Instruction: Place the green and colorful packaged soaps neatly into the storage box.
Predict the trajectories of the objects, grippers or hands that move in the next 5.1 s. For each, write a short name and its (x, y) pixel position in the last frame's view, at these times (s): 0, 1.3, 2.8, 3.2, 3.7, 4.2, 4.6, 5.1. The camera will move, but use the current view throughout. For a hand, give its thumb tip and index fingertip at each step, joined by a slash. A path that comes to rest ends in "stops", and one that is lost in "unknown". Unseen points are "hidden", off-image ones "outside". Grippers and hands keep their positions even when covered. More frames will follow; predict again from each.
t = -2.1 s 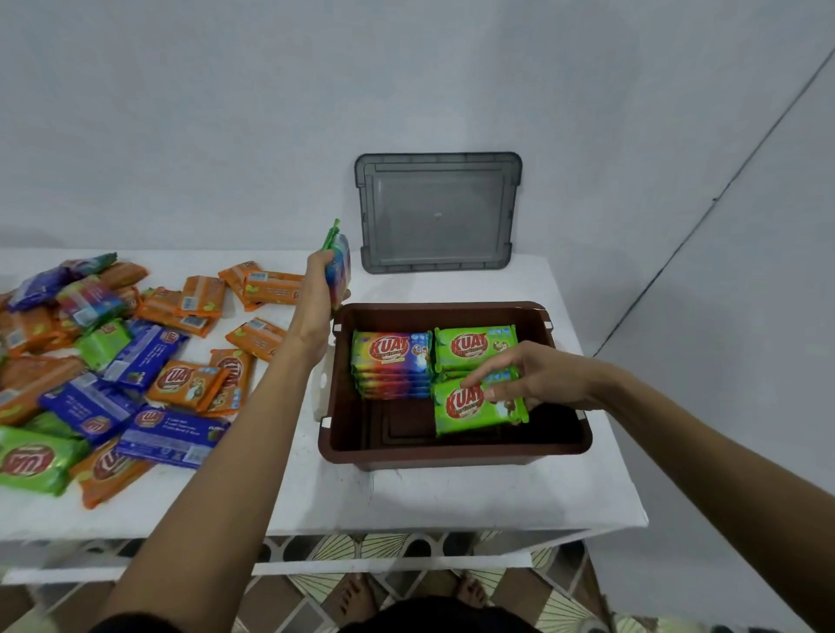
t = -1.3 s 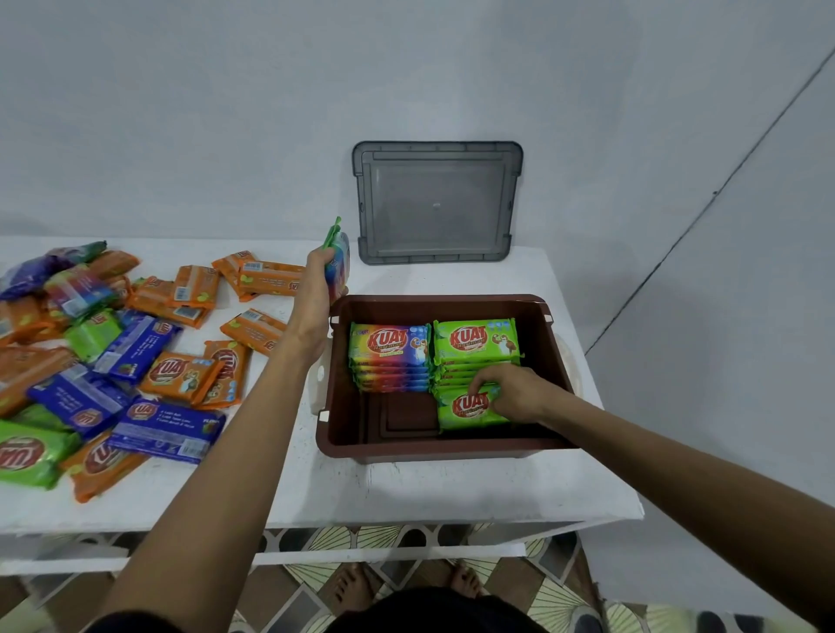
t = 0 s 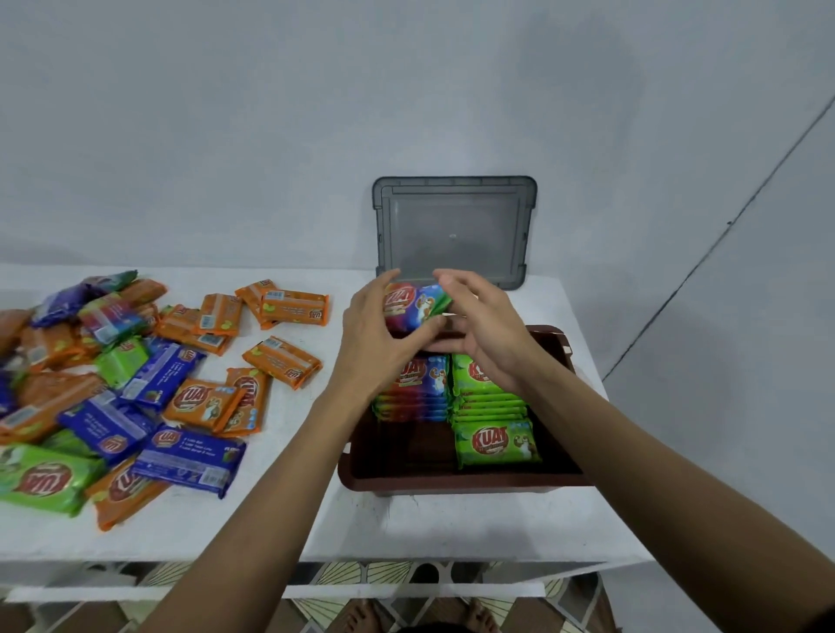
rainbow soap packet: (415, 305) (413, 437) stops
green soap packet: (123, 362) (123, 362) (123, 362) (123, 362) (123, 362) (110, 361) (111, 355) (117, 304)
left hand: (438, 315)/(397, 267) (376, 333)/(374, 313) (359, 354)/(364, 332) (237, 348)/(242, 331) (64, 404)/(54, 400) (48, 417)/(37, 417) (47, 410)/(33, 413) (83, 345)/(77, 343)
right hand: (442, 282)/(430, 277) (426, 439)/(416, 412) (398, 400)/(398, 382) (288, 303)/(299, 299) (116, 333)/(139, 331) (91, 382)/(136, 348) (86, 361)/(105, 339) (123, 292)/(120, 283)

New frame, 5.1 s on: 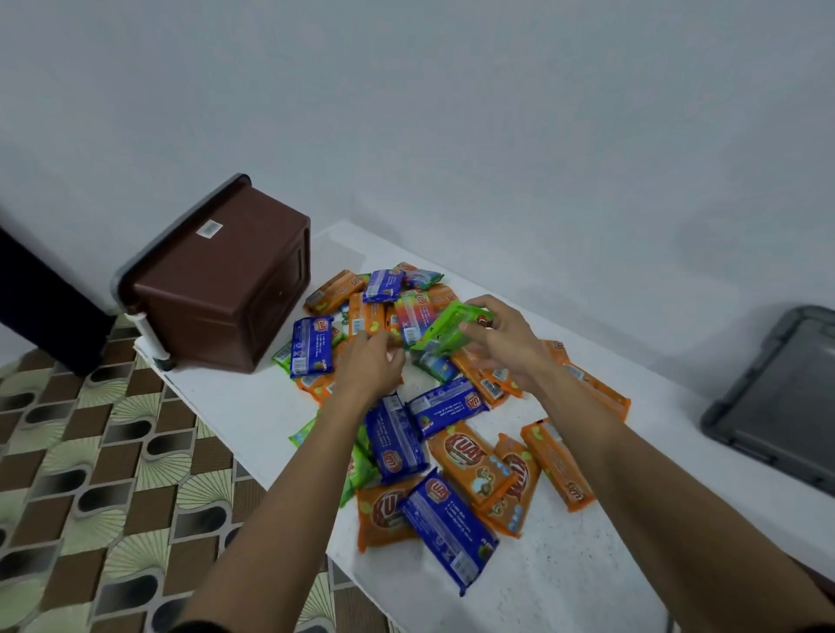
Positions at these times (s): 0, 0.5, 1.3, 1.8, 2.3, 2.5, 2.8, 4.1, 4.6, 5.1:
green soap packet: (450, 329) (485, 328) (551, 360) (805, 509) outside outside outside outside outside outside
rainbow soap packet: (416, 315) (418, 314) (450, 326) (594, 385) (754, 473) (790, 504) (800, 531) (811, 541) (812, 542) outside
left hand: (402, 347)/(393, 337) (445, 333)/(419, 309) (462, 334)/(455, 312) (611, 421)/(599, 344) (774, 509)/(771, 417) (815, 544)/(812, 446) (833, 568)/(823, 470) outside/(834, 479) outside outside
right hand: (461, 321)/(460, 309) (487, 314)/(503, 321) (550, 353)/(546, 332) (743, 470)/(759, 421) outside outside outside outside outside outside

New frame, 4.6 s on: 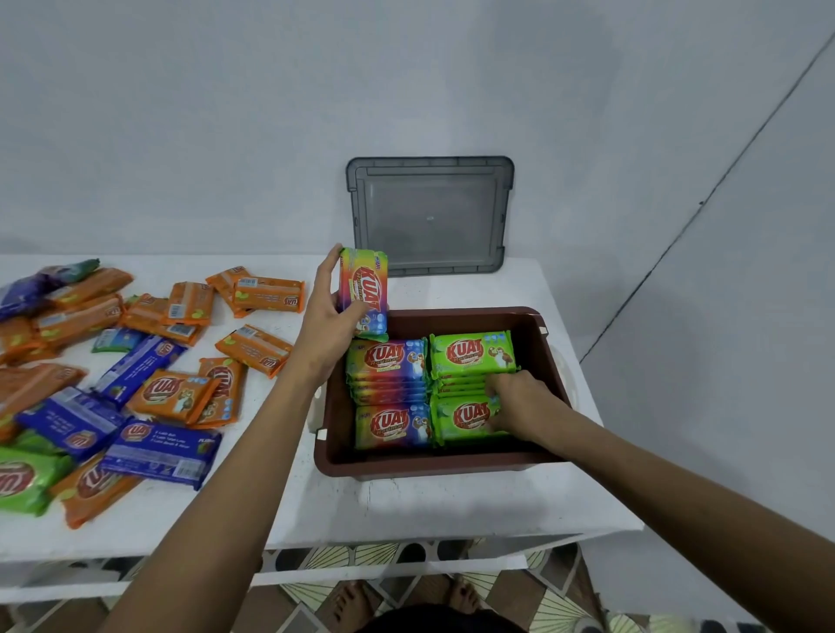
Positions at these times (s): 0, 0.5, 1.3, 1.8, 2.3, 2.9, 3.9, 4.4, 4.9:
rainbow soap packet: (364, 294) (372, 300) (394, 321) (393, 408) (391, 417) stops
left hand: (369, 300)/(342, 247) (372, 286)/(350, 257) (368, 293)/(355, 280) (354, 315)/(360, 311) (350, 325)/(358, 320) (339, 325)/(349, 316) (62, 393)/(49, 373) (66, 408)/(49, 388) (64, 408)/(46, 388)
right hand: (487, 424)/(491, 395) (445, 348)/(448, 340) (418, 315)/(415, 295) (412, 393)/(396, 375) (405, 415)/(400, 391) (407, 397)/(400, 384) (110, 322)/(111, 310) (90, 345)/(82, 330) (102, 348)/(72, 334)

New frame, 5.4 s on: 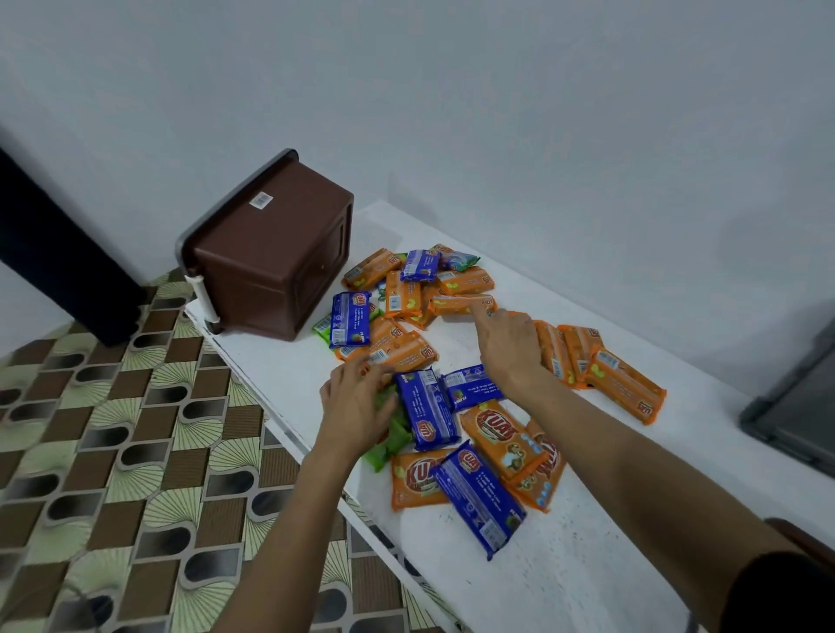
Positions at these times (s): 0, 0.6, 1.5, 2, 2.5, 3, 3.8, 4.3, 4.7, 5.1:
rainbow soap packet: hidden (479, 360) (601, 406) outside outside outside outside outside stops
green soap packet: (378, 441) (375, 428) (491, 388) (704, 437) outside outside outside outside outside outside
left hand: (398, 393)/(390, 364) (386, 415)/(366, 374) (490, 374)/(470, 338) (671, 427)/(697, 425) outside outside outside outside outside outside
right hand: (481, 349)/(481, 311) (496, 356)/(494, 338) (631, 403)/(626, 374) outside outside outside outside outside outside outside

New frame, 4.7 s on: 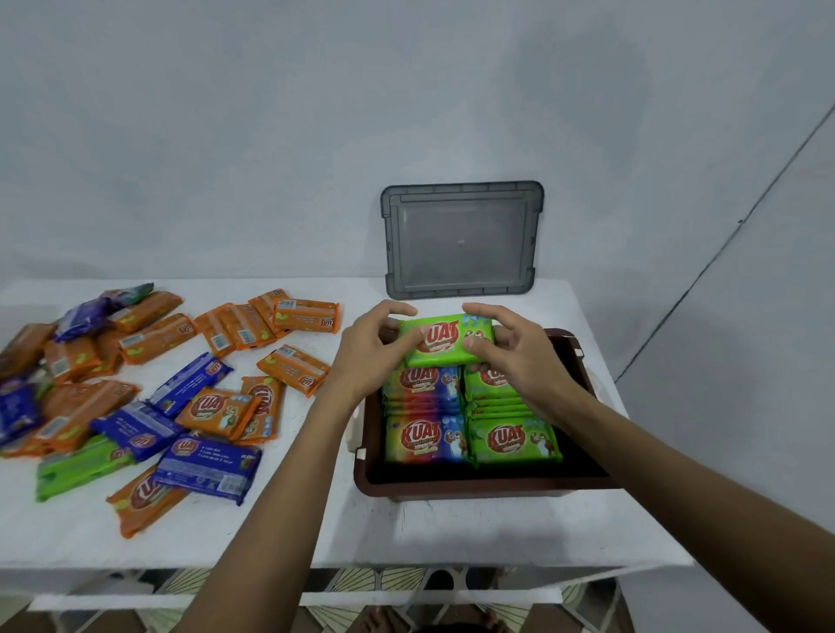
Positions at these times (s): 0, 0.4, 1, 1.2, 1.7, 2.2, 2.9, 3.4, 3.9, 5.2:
green soap packet: (445, 339) (511, 403) (507, 432) stops
green soap packet: (82, 467) (82, 467) (82, 467) (82, 467) (82, 467) (82, 467) (119, 457) (109, 464) (101, 457) (187, 305)
left hand: (425, 326)/(417, 314) (402, 335)/(406, 330) (403, 336)/(410, 332) (402, 337)/(408, 333) (400, 349)/(405, 343) (341, 364)/(348, 353) (56, 454)/(45, 440) (18, 470)/(39, 450) (3, 488)/(22, 471) (113, 291)/(124, 284)
right hand: (465, 339)/(463, 310) (528, 398)/(511, 373) (529, 427)/(515, 411) (528, 429)/(515, 412) (524, 420)/(515, 408) (395, 329)/(406, 326) (124, 394)/(128, 375) (90, 473)/(90, 427) (74, 470)/(66, 426) (157, 281)/(165, 281)

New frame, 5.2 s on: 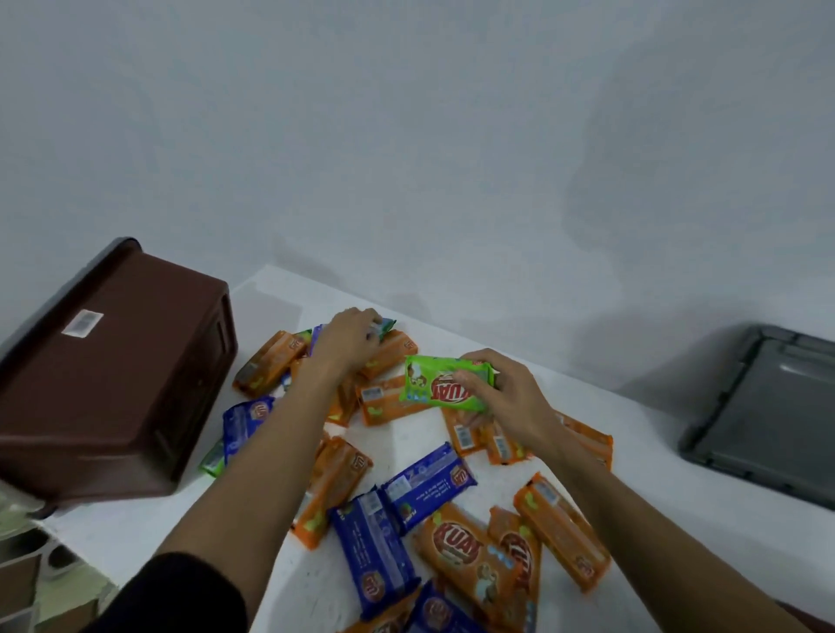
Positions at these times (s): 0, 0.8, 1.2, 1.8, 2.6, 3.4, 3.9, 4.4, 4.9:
green soap packet: (447, 384) (445, 380) (460, 390) (592, 469) outside outside outside outside outside
rainbow soap packet: (380, 326) (356, 318) (355, 293) (461, 380) (723, 526) outside outside outside outside
left hand: (371, 332)/(378, 322) (387, 324)/(391, 312) (375, 299)/(384, 298) (464, 384)/(470, 357) (806, 582)/(770, 532) outside outside outside outside
right hand: (457, 373)/(456, 368) (453, 377)/(451, 368) (467, 382)/(465, 367) (561, 451)/(549, 423) outside outside outside outside outside

